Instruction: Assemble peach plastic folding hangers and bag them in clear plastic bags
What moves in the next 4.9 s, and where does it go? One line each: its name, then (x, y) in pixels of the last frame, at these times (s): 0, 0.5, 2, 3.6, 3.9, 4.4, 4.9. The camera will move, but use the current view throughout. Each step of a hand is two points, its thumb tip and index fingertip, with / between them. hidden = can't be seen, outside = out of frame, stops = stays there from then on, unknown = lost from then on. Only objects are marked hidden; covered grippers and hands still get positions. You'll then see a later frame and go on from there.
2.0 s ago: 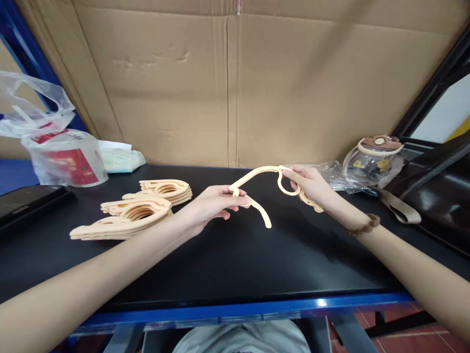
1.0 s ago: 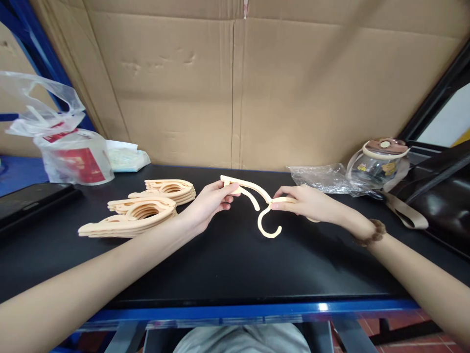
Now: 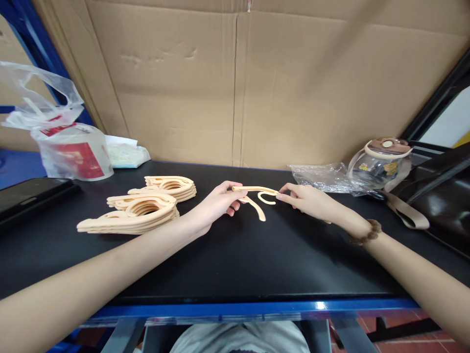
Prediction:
peach folding hanger: (273, 193) (277, 184) (272, 204) (166, 176) stops
clear plastic bag: (322, 176) (322, 176) (322, 176) (322, 176) (322, 176) (316, 175) (276, 207)
left hand: (250, 192)/(246, 190) (249, 194)/(246, 199) (280, 214)/(275, 207) (161, 179)/(176, 166) (164, 168)/(176, 159) (250, 252)/(281, 238) (249, 201)/(255, 187)
right hand: (277, 195)/(281, 198) (280, 187)/(287, 197) (283, 173)/(283, 186) (269, 197)/(267, 191) (286, 188)/(284, 180) (324, 184)/(319, 183) (266, 236)/(264, 217)

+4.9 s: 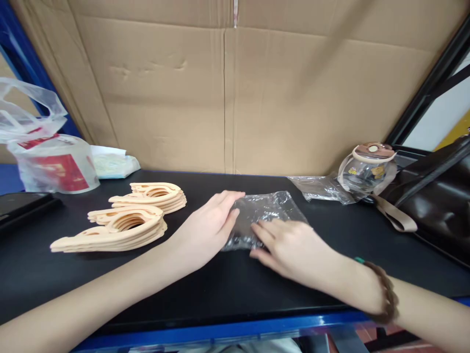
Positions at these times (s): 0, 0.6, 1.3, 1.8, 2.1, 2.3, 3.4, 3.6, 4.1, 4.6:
clear plastic bag: (263, 218) (246, 249) (231, 254) (231, 254) (231, 254) (231, 254) (235, 254) (237, 258) (254, 259) (254, 261)
peach folding hanger: (120, 223) (120, 223) (120, 223) (119, 222) hidden hidden (289, 229) (290, 225) (262, 227) (249, 227)
left hand: (237, 211)/(244, 196) (237, 287)/(232, 224) unknown
right hand: (256, 247)/(255, 226) (278, 255)/(263, 226) (273, 253)/(262, 228) (270, 240)/(262, 231) (268, 237)/(262, 226) (257, 242)/(251, 208) (295, 242)/(283, 207) (294, 239)/(282, 204) (267, 245)/(267, 204) (273, 233)/(265, 201)

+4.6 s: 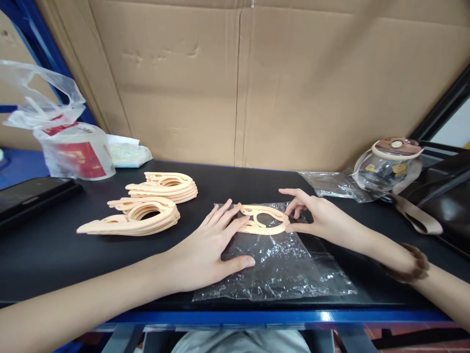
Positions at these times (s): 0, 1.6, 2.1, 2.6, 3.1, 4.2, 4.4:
clear plastic bag: (266, 253) (254, 247) stops
peach folding hanger: (261, 220) (236, 217) stops
peach folding hanger: (138, 211) (138, 211) (137, 212) (200, 215) (286, 219) (271, 260) (259, 258)
left hand: (255, 262)/(251, 219) (115, 233)/(127, 199) (118, 221)/(130, 202) unknown
right hand: (285, 227)/(277, 195) (282, 220)/(276, 219) (295, 216)/(268, 212) (288, 216)/(272, 201) (294, 243)/(285, 197) (305, 270)/(282, 219) (295, 263)/(279, 213)

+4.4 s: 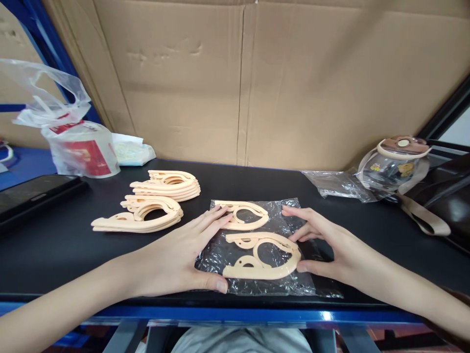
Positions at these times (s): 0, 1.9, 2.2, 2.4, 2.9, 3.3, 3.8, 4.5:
peach folding hanger: (262, 256) (231, 252) stops
peach folding hanger: (145, 211) (145, 211) (161, 214) (184, 218) (248, 229) (312, 245) (350, 220) (299, 222)
left hand: (227, 286)/(232, 213) (128, 217)/(129, 196) unknown
right hand: (298, 261)/(282, 211) (308, 237)/(298, 229) (306, 238)/(297, 232) (306, 236)/(298, 231) (310, 271)/(300, 200) (321, 279)/(319, 207) (350, 237)/(354, 191) (289, 237)/(288, 204)

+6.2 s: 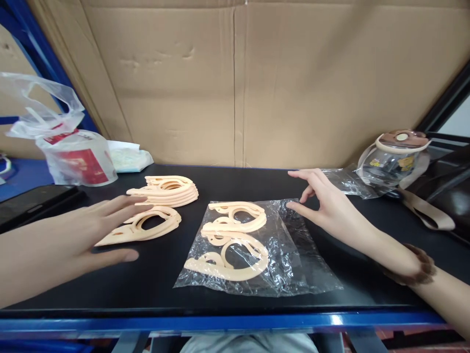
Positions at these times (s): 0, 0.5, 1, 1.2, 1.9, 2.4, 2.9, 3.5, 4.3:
peach folding hanger: (142, 223) (148, 223) (155, 224) (231, 204) (279, 219) (337, 236) (313, 245) (281, 259) (269, 267)
right hand: (291, 202)/(287, 175) (287, 210)/(280, 193) (286, 217)/(276, 206) (284, 240)/(274, 195) (288, 238)/(276, 204) (343, 246)/(325, 218) unknown

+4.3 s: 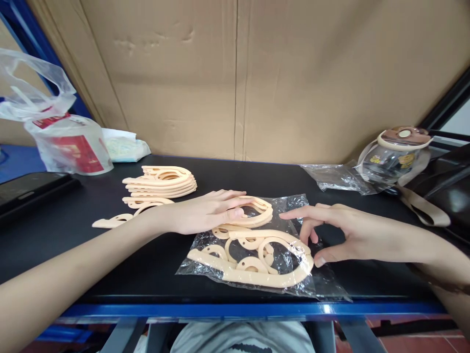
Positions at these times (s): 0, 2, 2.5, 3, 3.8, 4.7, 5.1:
peach folding hanger: (267, 258) (232, 254) (227, 253) stops
peach folding hanger: (136, 211) (136, 211) (136, 211) (136, 216) hidden (338, 237) (298, 233)
left hand: (245, 213)/(254, 201) (185, 264)/(179, 258) unknown
right hand: (317, 267)/(279, 218) (272, 263)/(255, 220) (275, 258)/(256, 206) (285, 219)/(276, 201) (289, 216)/(279, 192) (340, 254)/(322, 211) (306, 253)/(294, 209)

